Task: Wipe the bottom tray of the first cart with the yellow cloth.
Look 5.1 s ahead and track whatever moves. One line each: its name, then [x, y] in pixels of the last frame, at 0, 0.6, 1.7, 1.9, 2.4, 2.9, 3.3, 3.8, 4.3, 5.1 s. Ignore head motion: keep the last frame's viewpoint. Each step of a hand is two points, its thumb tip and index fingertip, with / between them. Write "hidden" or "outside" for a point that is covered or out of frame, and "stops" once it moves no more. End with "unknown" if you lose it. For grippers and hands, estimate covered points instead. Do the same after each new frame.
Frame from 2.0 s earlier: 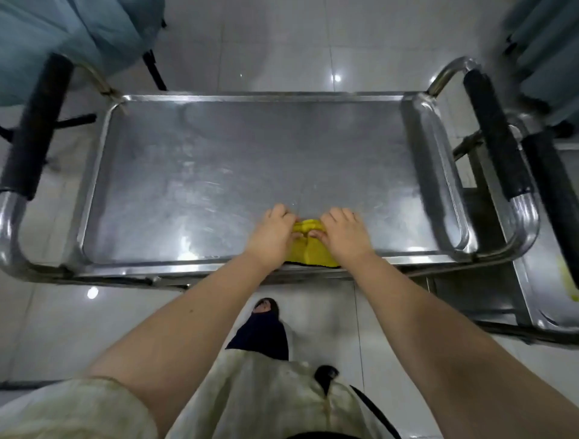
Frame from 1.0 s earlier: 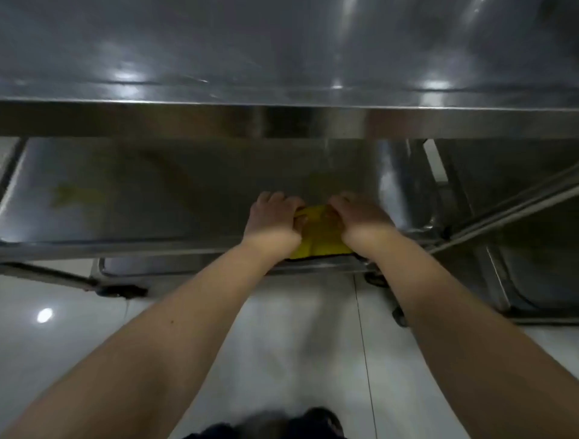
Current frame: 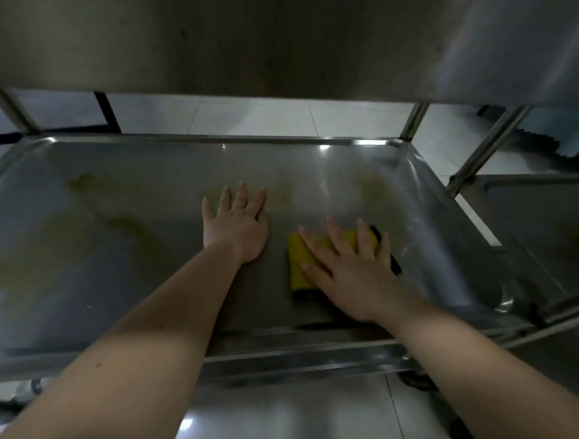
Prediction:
yellow cloth with black trim: [337, 261] [337, 261] [413, 196] [334, 220] [317, 254] [406, 268] [378, 290] [303, 290] [276, 185] [251, 299]
left hand: [265, 208]/[262, 185] [259, 207]/[255, 183] [268, 211]/[258, 186] [268, 210]/[260, 187] [242, 211]/[241, 189] [259, 214]/[257, 192] [262, 216]/[259, 194] [229, 199]/[231, 179] [209, 201]/[208, 177] [205, 201]/[205, 178]
right hand: [304, 258]/[303, 221] [304, 265]/[300, 227] [391, 188]/[394, 173] [306, 216]/[309, 193] [284, 258]/[282, 224] [373, 270]/[373, 233] [347, 288]/[346, 246] [255, 289]/[266, 242] [237, 179]/[255, 158] [215, 316]/[215, 261]

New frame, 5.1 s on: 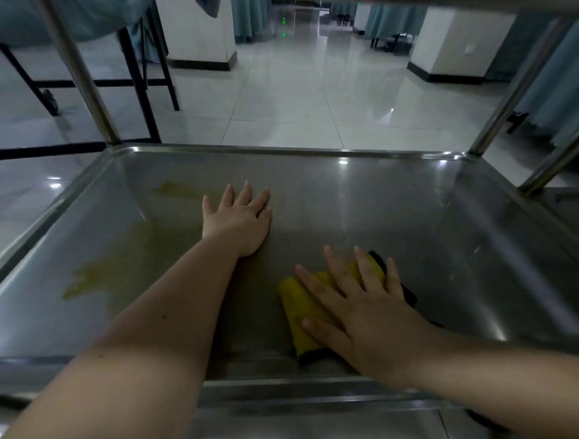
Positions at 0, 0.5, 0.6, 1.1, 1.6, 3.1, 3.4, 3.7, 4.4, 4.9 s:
yellow cloth with black trim: [342, 303] [367, 182] [436, 194] [472, 218] [457, 249] [423, 311] [552, 288] [347, 309] [264, 223] [241, 290]
left hand: [269, 205]/[267, 183] [267, 206]/[264, 182] [272, 207]/[269, 183] [269, 211]/[269, 187] [274, 213]/[272, 190] [307, 255]/[307, 228] [309, 254]/[308, 227] [284, 233]/[289, 223] [286, 198]/[272, 174] [286, 287]/[277, 241]
right hand: [306, 320]/[298, 263] [338, 173]/[349, 162] [405, 174]/[422, 170] [437, 194]/[457, 189] [417, 232]/[434, 217] [380, 306]/[384, 262] [505, 278]/[511, 250] [302, 303]/[314, 261] [329, 223]/[329, 201] [326, 223]/[329, 200]

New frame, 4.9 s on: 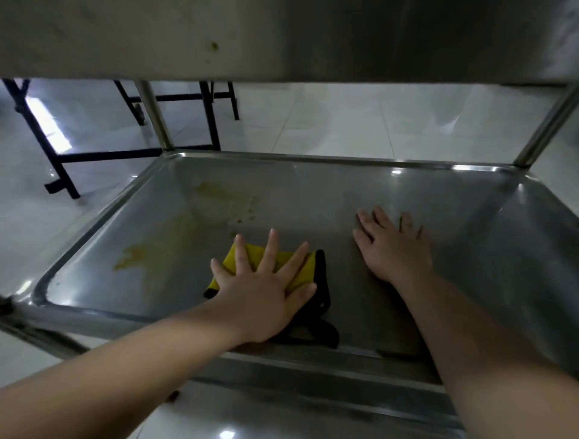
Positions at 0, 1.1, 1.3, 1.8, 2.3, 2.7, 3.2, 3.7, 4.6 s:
yellow cloth with black trim: [269, 279] [295, 198] [293, 216] [211, 300] [220, 192] [167, 281] [223, 199] [98, 282] [69, 274]
left hand: [308, 281]/[305, 240] [337, 195]/[321, 175] [333, 217]/[323, 191] [260, 306]/[256, 259] [250, 189]/[244, 171] [208, 292]/[215, 246] [255, 200]/[253, 179] [135, 290]/[147, 245] [106, 280]/[122, 237]
right hand: [356, 228]/[362, 207] [355, 228]/[361, 206] [357, 228]/[362, 208] [285, 208]/[293, 186] [278, 219]/[284, 199] [276, 220]/[283, 198] [277, 221]/[284, 200] [193, 216]/[205, 197] [196, 222]/[205, 200]

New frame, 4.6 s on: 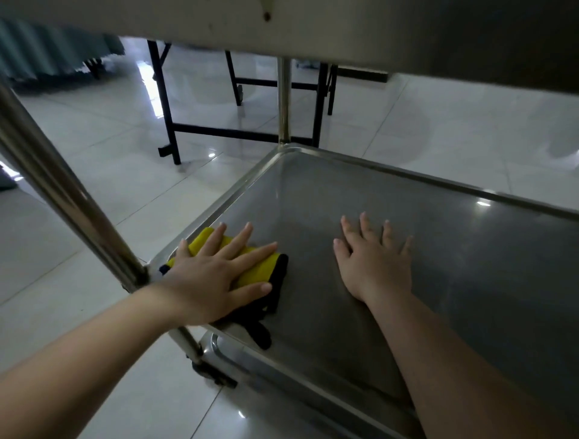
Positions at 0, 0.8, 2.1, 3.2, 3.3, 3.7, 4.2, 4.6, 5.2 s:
yellow cloth with black trim: [228, 270] [228, 278] [236, 268] [338, 251] [356, 272] [330, 219] [351, 209] [291, 196] [329, 280]
left hand: [266, 289]/[275, 239] [272, 277]/[277, 238] [292, 243]/[259, 217] [386, 235]/[354, 212] [413, 266]/[387, 230] [372, 207]/[348, 192] [396, 199]/[370, 183] [323, 178]/[293, 168] [386, 275]/[369, 238]
right hand: [339, 236]/[347, 211] [338, 237]/[347, 214] [431, 282]/[434, 252] [435, 288]/[437, 256] [441, 290]/[442, 259] [431, 288]/[434, 256] [428, 288]/[430, 254] [426, 290]/[430, 255] [417, 287]/[422, 255]

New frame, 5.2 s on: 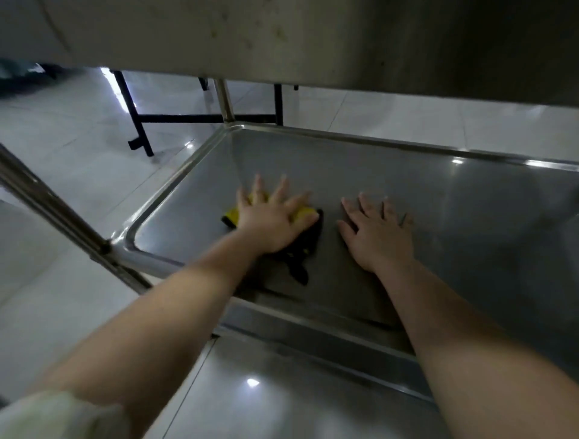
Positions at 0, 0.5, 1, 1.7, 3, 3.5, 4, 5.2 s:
yellow cloth with black trim: [273, 224] [257, 249] [351, 271] [512, 217] [411, 243] [502, 318] outside [570, 222]
left hand: [313, 212]/[304, 188] [298, 223]/[275, 200] [310, 193]/[317, 174] [332, 197]/[332, 179] [337, 201]/[335, 184] [401, 217]/[411, 205] [449, 230]/[442, 212] [458, 232]/[452, 216]
right hand: [339, 218]/[346, 196] [342, 217]/[347, 200] [314, 263]/[335, 229] [489, 196]/[521, 193] [385, 237]/[397, 208] [462, 313]/[475, 267] [560, 293]/[577, 254] [535, 206]/[553, 192]

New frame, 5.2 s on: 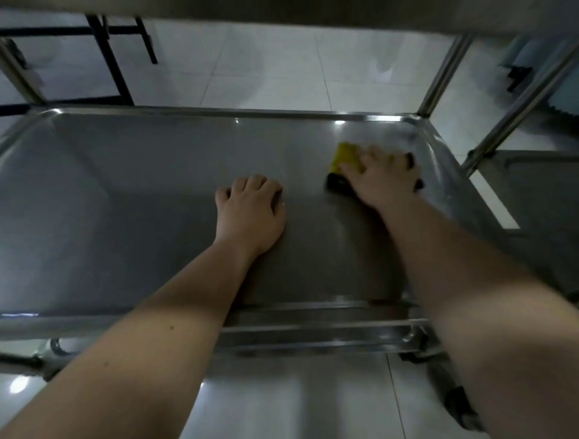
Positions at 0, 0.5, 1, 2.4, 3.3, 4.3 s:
yellow cloth with black trim: [371, 170] [325, 274] [363, 347] [321, 261] [307, 251] [305, 294]
left hand: [282, 200]/[278, 184] [296, 208]/[299, 205] [351, 349]/[338, 312] [286, 306]/[279, 282] [281, 305]/[273, 282] [269, 306]/[262, 284]
right hand: [342, 161]/[359, 145] [332, 243]/[331, 221] [382, 329]/[382, 306] [300, 265]/[304, 245] [291, 255]/[294, 237] [287, 305]/[286, 281]

